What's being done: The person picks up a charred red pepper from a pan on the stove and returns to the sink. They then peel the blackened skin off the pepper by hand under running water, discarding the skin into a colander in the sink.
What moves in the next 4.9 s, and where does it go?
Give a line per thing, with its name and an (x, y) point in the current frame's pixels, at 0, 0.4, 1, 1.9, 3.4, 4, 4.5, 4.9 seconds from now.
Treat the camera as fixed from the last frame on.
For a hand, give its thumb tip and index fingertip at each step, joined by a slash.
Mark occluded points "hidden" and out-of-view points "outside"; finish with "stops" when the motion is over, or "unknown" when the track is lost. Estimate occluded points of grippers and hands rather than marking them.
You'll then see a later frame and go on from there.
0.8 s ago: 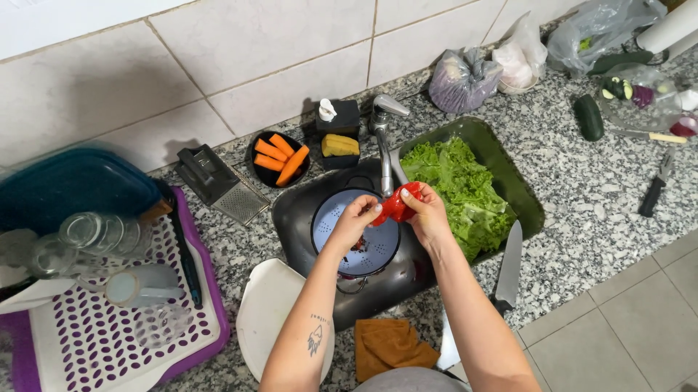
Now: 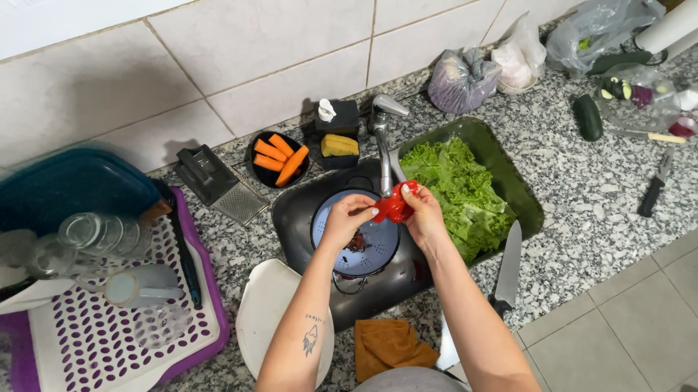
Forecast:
roasted red pepper: (395, 205) (389, 206) (385, 210) (371, 213) stops
right hand: (403, 187)/(405, 188) (400, 188)/(403, 187) (392, 195)/(392, 190) (376, 207)/(375, 203) (387, 203)/(384, 201) (375, 207)/(375, 206) stops

